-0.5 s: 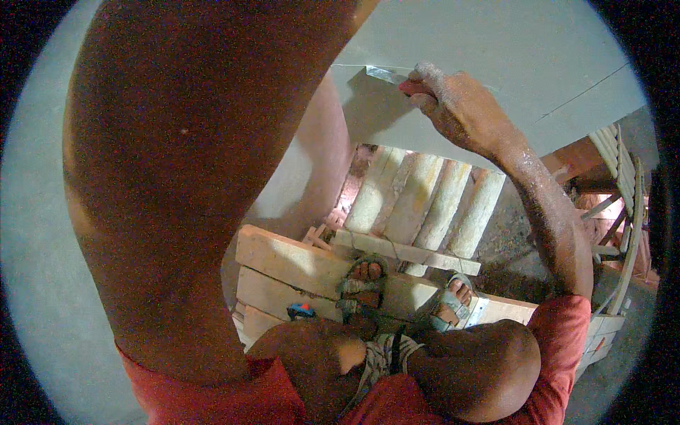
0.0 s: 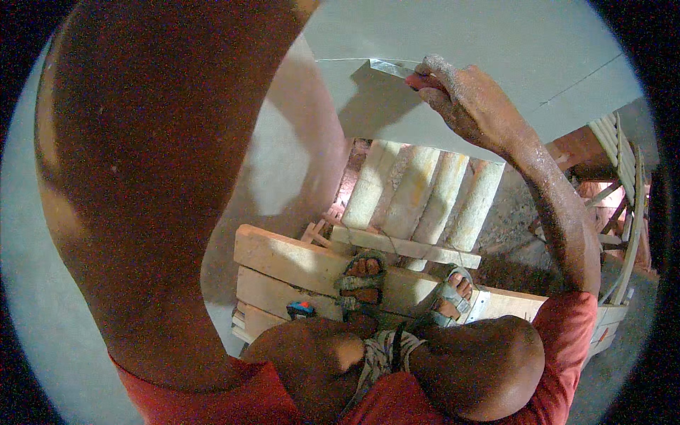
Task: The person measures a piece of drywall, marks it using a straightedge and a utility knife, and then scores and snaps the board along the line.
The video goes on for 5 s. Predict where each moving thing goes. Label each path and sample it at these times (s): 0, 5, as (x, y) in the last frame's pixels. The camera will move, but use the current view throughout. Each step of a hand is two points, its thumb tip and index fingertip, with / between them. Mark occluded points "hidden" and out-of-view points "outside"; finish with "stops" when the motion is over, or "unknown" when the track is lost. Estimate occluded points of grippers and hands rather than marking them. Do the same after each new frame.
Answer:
red utility knife: (414, 79) (553, 124)
right hand: (424, 90)/(422, 79) (564, 141)/(562, 129)

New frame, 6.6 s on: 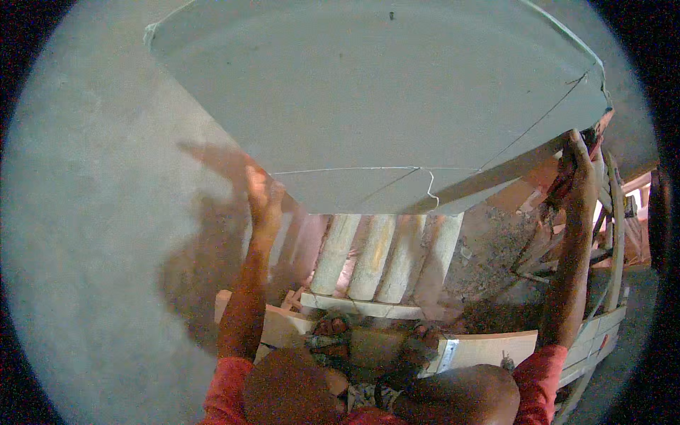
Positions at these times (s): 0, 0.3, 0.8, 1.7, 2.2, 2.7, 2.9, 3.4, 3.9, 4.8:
grey-green drywall board: (377, 106) (434, 91) (433, 114) (417, 148) (411, 145) (406, 145) (405, 146) stops
red utility knife: (584, 154) (604, 160) (526, 205) (461, 137) (450, 122) (447, 118) (448, 120) (450, 128) (448, 129) (441, 149)
left hand: (286, 175)/(261, 159) (285, 91)/(278, 92) (462, 35)/(428, 24) (434, 82)/(419, 73) (437, 78)/(418, 69) (437, 75)/(417, 70) (437, 77)/(417, 71) (434, 71)/(415, 69) stops
right hand: (579, 132)/(581, 146) (585, 148)/(584, 156) (523, 209)/(523, 199) (452, 146)/(464, 133) (439, 130)/(453, 118) (436, 126)/(450, 123) (436, 127)/(450, 128) (437, 134)/(450, 135) (435, 133)/(450, 134) (430, 153)/(443, 154)

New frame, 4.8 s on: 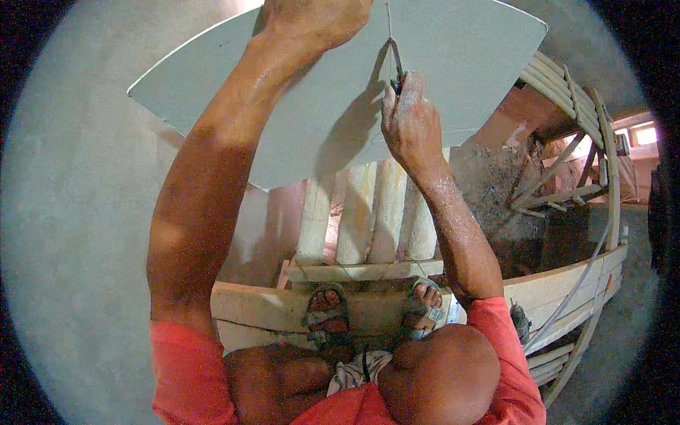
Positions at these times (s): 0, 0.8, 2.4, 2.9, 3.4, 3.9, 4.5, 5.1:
grey-green drywall board: (345, 90) (344, 96) (335, 106) (357, 78) (348, 81) (344, 80) (343, 87) (345, 88)
red utility knife: (399, 83) (397, 113) (388, 160) (407, 144) (397, 41) (397, 56) (398, 107) (394, 128)
right hand: (386, 89)/(403, 88) (386, 121)/(400, 117) (379, 167)/(390, 160) (395, 150)/(406, 139) (382, 49)/(399, 43) (385, 65)/(402, 59) (386, 113)/(400, 112) (385, 139)/(397, 134)

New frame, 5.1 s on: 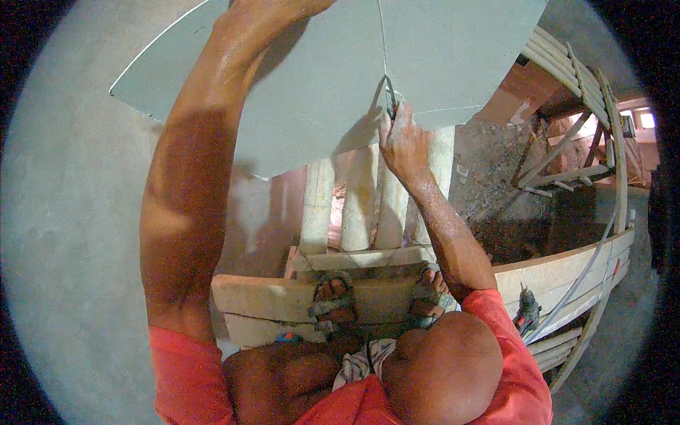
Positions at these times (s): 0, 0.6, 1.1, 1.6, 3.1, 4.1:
grey-green drywall board: (335, 69) (337, 75) (354, 58) (373, 72) (400, 81) (395, 60)
red utility knife: (393, 108) (395, 140) (409, 151) outside (573, 22) (433, 161)
left hand: outside outside outside (370, 17)/outside (371, 7)/outside outside
right hand: (384, 121)/(397, 114) (387, 147)/(398, 144) (398, 154)/(407, 146) outside outside (425, 150)/(435, 137)

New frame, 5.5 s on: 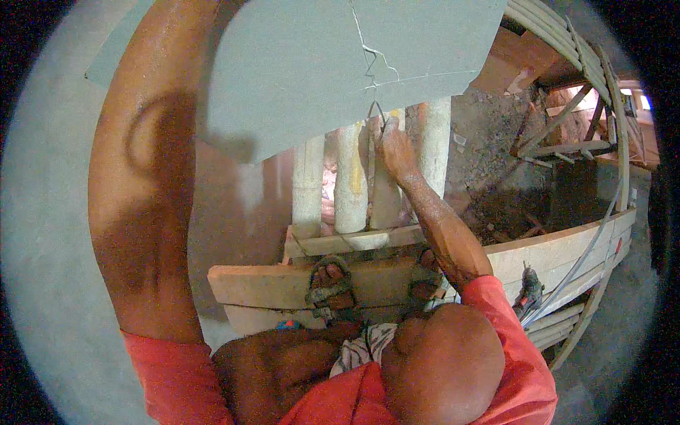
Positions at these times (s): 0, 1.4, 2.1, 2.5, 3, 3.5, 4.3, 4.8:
grey-green drywall board: (324, 58) (388, 26) (375, 55) (369, 136) (359, 106) (364, 95) (371, 104) (360, 108)
red utility knife: (384, 127) (488, 68) outside (425, 44) (437, 185) (388, 259) (366, 245) (365, 226)
left hand: outside outside (312, 200)/(299, 189) (348, 216)/(339, 202) (333, 180)/(321, 165) (351, 155)/(341, 148) (356, 180)/(339, 183) (335, 190)/(322, 179)
right hand: (380, 132)/(391, 128) (497, 39)/(481, 50) outside (401, 67)/(422, 38) (428, 188)/(433, 185) (386, 272)/(389, 252) (362, 254)/(363, 241) (360, 232)/(364, 223)

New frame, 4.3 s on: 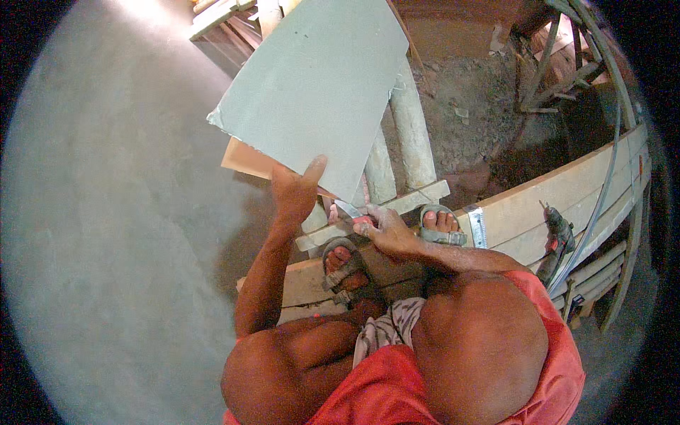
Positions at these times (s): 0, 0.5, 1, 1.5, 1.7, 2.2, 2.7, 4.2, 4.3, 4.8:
grey-green drywall board: (313, 90) (312, 98) (312, 105) (306, 115) (306, 116) (300, 110) (303, 114) (298, 110) (296, 111) (301, 91)
red utility knife: (361, 220) (358, 204) (366, 176) (391, 132) (399, 122) (370, 166) (415, 112) (380, 109) (376, 105) (434, 112)
left hand: (322, 157)/(311, 166) (311, 173)/(300, 168) (303, 192)/(295, 185) (294, 211)/(287, 205) (288, 213)/(281, 207) (275, 191)/(264, 177) (282, 201)/(267, 185) (260, 183)/(251, 172) (259, 182)/(251, 171) (257, 179)/(237, 161)
right hand: (358, 229)/(360, 218) (353, 209)/(357, 201) (361, 185)/(364, 180) (385, 136)/(391, 133) (396, 123)/(400, 120) (370, 170)/(374, 167) (410, 118)/(417, 116) (380, 116)/(386, 114) (379, 111)/(384, 110) (422, 112)/(426, 107)

